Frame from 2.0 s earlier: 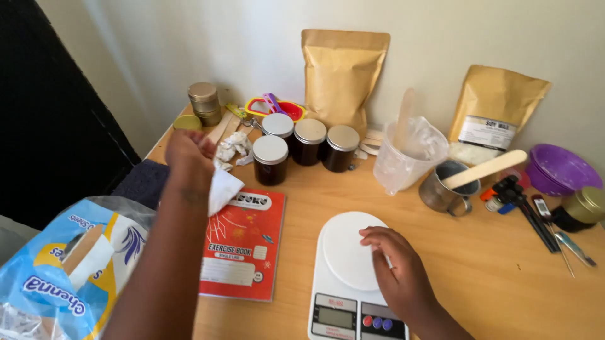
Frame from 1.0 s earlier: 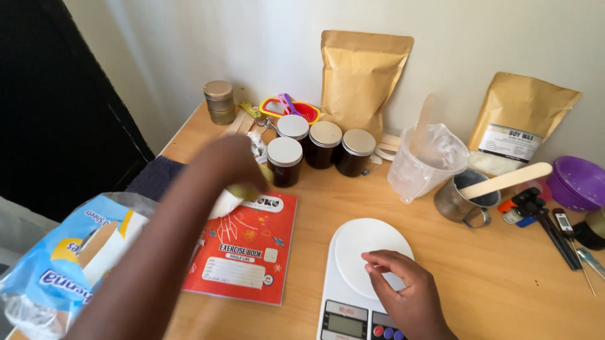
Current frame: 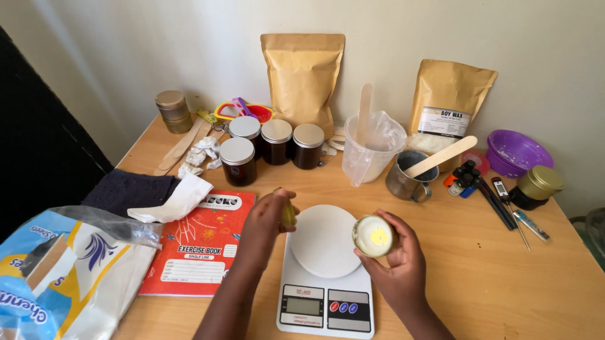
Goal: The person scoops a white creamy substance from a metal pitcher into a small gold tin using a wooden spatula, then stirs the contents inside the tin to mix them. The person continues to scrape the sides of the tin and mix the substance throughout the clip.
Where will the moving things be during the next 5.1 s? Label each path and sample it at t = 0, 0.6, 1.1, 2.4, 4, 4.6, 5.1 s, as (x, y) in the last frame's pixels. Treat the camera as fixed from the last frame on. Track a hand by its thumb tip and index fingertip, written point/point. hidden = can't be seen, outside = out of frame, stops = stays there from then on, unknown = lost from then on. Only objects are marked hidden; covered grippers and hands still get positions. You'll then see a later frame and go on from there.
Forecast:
small gold tin: (373, 236) (369, 245) (382, 232) (389, 227) (344, 288) (342, 284) (344, 300)
gold tin lid: (287, 213) (314, 205) (260, 202) (256, 208) stops
white digital kitchen scale: (325, 270) (325, 270) (325, 270) (311, 213) stops
wooden spatula: (440, 158) (440, 158) (440, 158) (440, 158) (440, 158) (476, 145) (411, 183)
left hand: (286, 192)/(297, 198) (317, 224)/(306, 182) (276, 211)/(248, 196) (316, 272)/(317, 213) outside (343, 308)/(346, 254) (346, 301)/(347, 264)
right hand: (356, 252)/(384, 217) (350, 264)/(379, 228) (363, 243)/(393, 222) (375, 239)/(400, 215) (427, 212)/(435, 204) (507, 135)/(504, 141) (399, 192)/(408, 174)

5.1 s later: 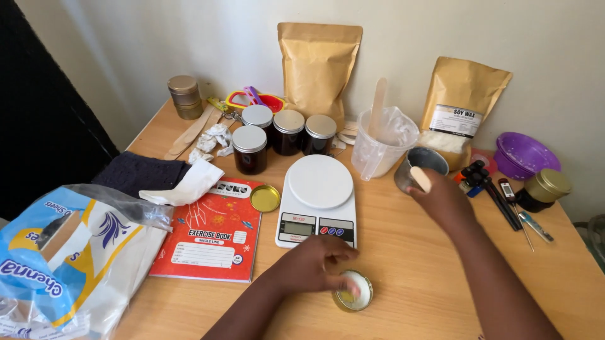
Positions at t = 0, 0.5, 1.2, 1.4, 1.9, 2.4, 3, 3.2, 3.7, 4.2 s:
small gold tin: (353, 291) (353, 291) (356, 296) (356, 296) (358, 288) (368, 290) (370, 288) stops
wooden spatula: (422, 179) (420, 248) (433, 267) (384, 250) (446, 237) (421, 259) (403, 256) (395, 261) (446, 249) (460, 248)
metal pitcher with handle: (420, 171) (388, 226) (385, 218) stops
left hand: (355, 292)/(355, 256) (347, 248)/(338, 238) (346, 329)/(358, 279) (343, 323)/(358, 278) (351, 318)/(358, 278) (367, 321)/(367, 277) (369, 314)/(373, 277) (369, 313)/(371, 278) (370, 317)/(373, 270) (372, 318)/(374, 268)
right hand: (408, 189)/(417, 172) (414, 250)/(402, 241) (423, 237)/(398, 239) (368, 248)/(369, 268) (472, 205)/(459, 185) (466, 252)/(454, 241) (459, 276)/(437, 271) (440, 287)/(417, 275) (517, 233)/(499, 233) (512, 238)/(515, 232)

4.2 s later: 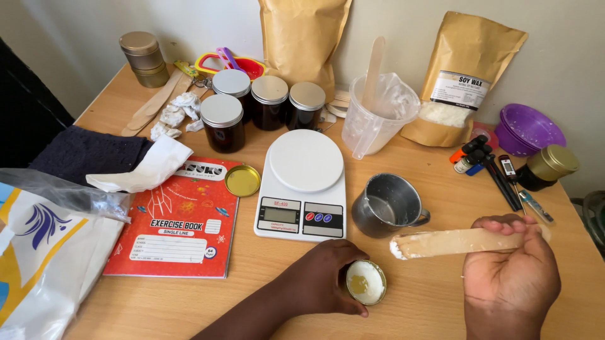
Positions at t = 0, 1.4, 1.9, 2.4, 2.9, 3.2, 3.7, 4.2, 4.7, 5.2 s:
wooden spatula: (468, 241) (405, 281) (366, 288) (374, 270) (371, 259) (382, 257) (392, 281) (370, 285) (384, 282) (381, 280)
left hand: (365, 320)/(368, 260) (360, 315)/(361, 262) (358, 314)/(352, 277) (356, 316)/(360, 274) (357, 316)/(347, 280) (358, 314)/(363, 272) (356, 314)/(359, 258) stops
right hand: (525, 227)/(531, 220) (485, 304)/(440, 311) outside (422, 280)/(415, 295) (407, 228)/(395, 259) (430, 209)/(415, 247) (456, 267)/(431, 298) (412, 330)/outside (441, 299)/(424, 323) (442, 299)/(426, 320)

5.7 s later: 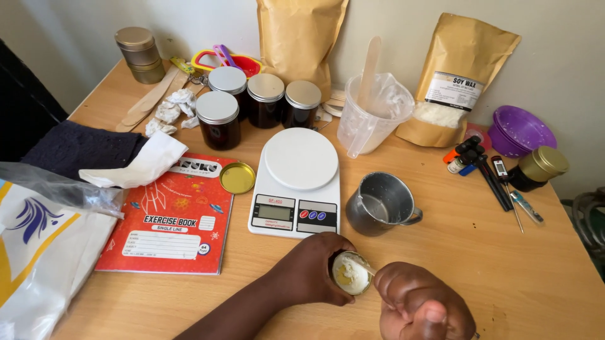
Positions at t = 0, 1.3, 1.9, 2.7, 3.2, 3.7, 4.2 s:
wooden spatula: (376, 275) (363, 272) (368, 261) (390, 270) (382, 269) (365, 266) (361, 255)
left hand: (350, 303)/(354, 259) (349, 304)/(354, 261) (350, 305)/(355, 261) (354, 318)/(354, 246) (350, 305)/(353, 255) stops
right hand: (433, 305)/(419, 326) (392, 312)/(387, 322) (410, 286)/(404, 298) (467, 274)/(442, 300) (453, 287)/(430, 304) (413, 308)/(402, 318) (413, 269)/(401, 285)

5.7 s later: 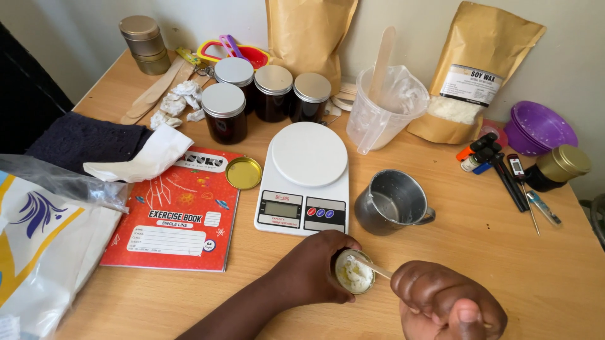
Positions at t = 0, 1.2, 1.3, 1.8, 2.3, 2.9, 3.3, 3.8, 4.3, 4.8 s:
wooden spatula: (389, 276) (381, 264) (381, 274) (389, 274) (381, 274) (375, 257) (400, 275) (386, 275) (376, 277) (361, 272)
left hand: (351, 305)/(358, 255) (351, 303)/(360, 256) (341, 295)/(363, 244) (352, 302)/(357, 249) (349, 301)/(360, 259) (348, 302)/(360, 256) (342, 299)/(362, 231) (349, 303)/(360, 245) (350, 308)/(360, 259) (349, 301)/(360, 257)
right hand: (462, 304)/(443, 328) (438, 259)/(423, 288) (433, 285)/(423, 307) (460, 300)/(437, 315) (441, 328)/(424, 331) (425, 260)/(413, 277) (479, 286)/(463, 305) (453, 313)/(438, 326) (431, 320)/(416, 327) outside/(384, 320)

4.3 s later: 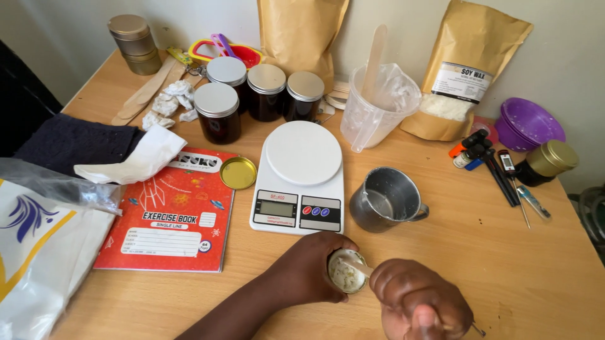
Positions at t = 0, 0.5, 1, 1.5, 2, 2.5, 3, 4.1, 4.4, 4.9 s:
wooden spatula: (371, 273) (356, 268) (416, 274) (403, 277) (376, 272) (375, 274) (358, 279) (354, 263) (368, 263) (392, 267)
left hand: (346, 304)/(355, 256) (344, 297)/(355, 254) (353, 300)/(352, 246) (354, 301)/(352, 247) (353, 305)/(358, 250) (351, 303)/(360, 254) (348, 300)/(362, 262) (346, 301)/(365, 269) (357, 318)/(360, 241) (340, 290)/(358, 235)
right hand: (425, 314)/(410, 321) (384, 336)/(378, 316) (484, 287)/(455, 281) (464, 295)/(437, 290) (455, 315)/(423, 310) (433, 299)/(418, 323) (371, 321)/outside (388, 277)/(391, 293) (416, 258)/(410, 290) (448, 251)/(438, 287)

